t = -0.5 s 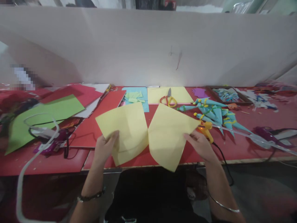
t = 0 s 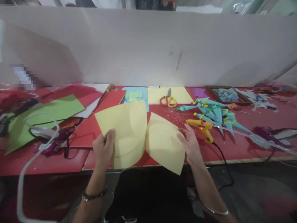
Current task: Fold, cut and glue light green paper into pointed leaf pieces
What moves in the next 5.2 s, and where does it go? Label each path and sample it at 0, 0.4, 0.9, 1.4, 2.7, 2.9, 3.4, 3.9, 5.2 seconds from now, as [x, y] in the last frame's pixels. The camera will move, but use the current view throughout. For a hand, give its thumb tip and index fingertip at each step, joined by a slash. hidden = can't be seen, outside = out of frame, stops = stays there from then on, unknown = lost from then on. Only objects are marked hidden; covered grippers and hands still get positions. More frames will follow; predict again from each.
yellow paper sheet: [142, 136] [153, 138] [165, 141] [164, 141] [178, 141] [166, 132] [151, 141] [148, 134] [119, 125]
left hand: [113, 131]/[110, 142] [120, 129]/[124, 133] [120, 128]/[112, 120] [116, 127]/[107, 117] [144, 131]/[144, 124] [135, 128]/[137, 124] [113, 127]/[114, 133] [99, 128]/[103, 138] [103, 129]/[106, 134]
right hand: [178, 133]/[184, 125] [184, 135]/[186, 127] [190, 135]/[189, 129] [188, 134]/[187, 129] [204, 139]/[215, 132] [200, 129]/[221, 106] [186, 127]/[182, 127] [191, 125]/[188, 125] [211, 126]/[205, 133]

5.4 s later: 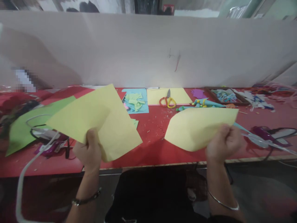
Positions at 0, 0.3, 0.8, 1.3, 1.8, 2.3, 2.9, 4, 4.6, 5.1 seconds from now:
yellow paper sheet: [102, 122] [112, 125] [120, 133] [144, 140] [161, 147] [160, 137] stops
yellow paper half sheet: [200, 127] [234, 86] [182, 95] [164, 98] stops
left hand: [92, 130]/[94, 131] [104, 133]/[109, 140] [111, 137]/[113, 137] [133, 135]/[135, 136] [143, 176]/[150, 148] [147, 142]/[143, 130] [167, 157]/[167, 142] [169, 162]/[170, 144] [159, 162]/[162, 146] [149, 162]/[152, 146]
right hand: [226, 126]/[219, 131] [260, 84]/[247, 78] unknown

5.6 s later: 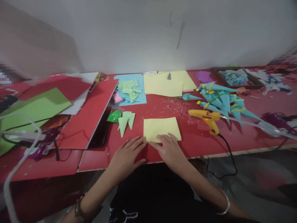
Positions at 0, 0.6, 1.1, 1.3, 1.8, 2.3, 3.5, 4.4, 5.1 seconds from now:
yellow paper sheet: [161, 129] [161, 130] [161, 131] [161, 131] [159, 127] [155, 148] [153, 157] [151, 135] [155, 136]
left hand: [145, 159]/[148, 143] [140, 153]/[146, 144] [140, 153]/[144, 143] [140, 152]/[144, 143] [149, 138]/[149, 134] [154, 137]/[151, 140] [150, 134]/[147, 140] [136, 134]/[127, 145] [150, 147]/[151, 138]
right hand: [159, 146]/[152, 143] [170, 148]/[164, 143] [185, 147]/[180, 146] [185, 144]/[184, 144] [165, 136]/[164, 137] [160, 134]/[158, 139] [158, 135]/[159, 137] [176, 122]/[175, 128] [146, 158]/[149, 144]

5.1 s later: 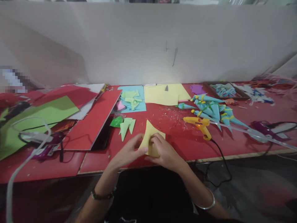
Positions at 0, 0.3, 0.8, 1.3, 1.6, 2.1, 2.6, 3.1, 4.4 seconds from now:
yellow paper sheet: [153, 138] [152, 140] [151, 147] [147, 138] [149, 136] [147, 141] [149, 143] [150, 141] [166, 137]
left hand: [148, 146]/[149, 140] [154, 157]/[153, 144] [151, 153]/[152, 148] [119, 130]/[121, 129] [134, 128]/[132, 116] [139, 121]/[135, 130] [142, 124]/[136, 135] [134, 126]/[132, 126] [122, 139]/[122, 139]
right hand: [145, 158]/[148, 146] [146, 158]/[151, 149] [151, 157]/[152, 156] [174, 130]/[169, 133] [168, 132]/[162, 135] [166, 132]/[162, 134] [166, 129]/[166, 138] [171, 127]/[167, 132] [175, 130]/[171, 129]

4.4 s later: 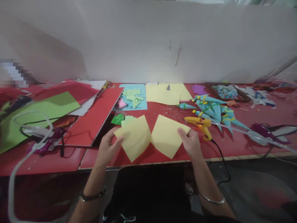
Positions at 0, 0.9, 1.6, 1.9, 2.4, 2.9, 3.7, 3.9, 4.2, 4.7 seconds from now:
yellow paper sheet: [167, 136] [169, 130] [169, 137] [167, 140] [170, 136] [165, 142] [162, 139] stops
small yellow paper piece: [135, 137] [129, 131] [155, 94] [162, 98] [159, 99] stops
left hand: [124, 136]/[123, 137] [120, 135]/[121, 141] [148, 95]/[149, 97] [152, 103]/[156, 98] [146, 123]/[153, 118] [153, 148]/[159, 136] [159, 149]/[155, 143] [159, 148]/[153, 144] [157, 146]/[153, 144] [157, 147]/[153, 143]
right hand: [177, 129]/[172, 128] [178, 131]/[174, 130] [176, 137]/[171, 135] [175, 137]/[170, 137] [177, 135]/[173, 131] [176, 144]/[167, 144] [163, 139]/[166, 143] [162, 136]/[166, 141] [161, 134]/[164, 138] [161, 134]/[165, 138]

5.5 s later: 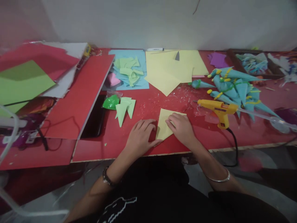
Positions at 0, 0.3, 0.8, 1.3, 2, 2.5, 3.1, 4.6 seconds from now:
yellow paper sheet: [166, 124] [166, 124] [166, 124] [166, 125] [168, 124] [168, 124] [165, 124] [161, 134]
left hand: [162, 140]/[155, 131] [161, 141]/[157, 128] [158, 144]/[161, 128] [156, 145]/[161, 127] [156, 146]/[162, 127] [154, 146]/[161, 127] [159, 153]/[160, 123] [151, 150]/[159, 145]
right hand: [166, 120]/[169, 125] [166, 120]/[169, 125] [167, 120]/[169, 124] [170, 126]/[166, 122] [182, 138]/[174, 133] [195, 130]/[186, 124] [179, 135]/[177, 118] [167, 146]/[160, 142]

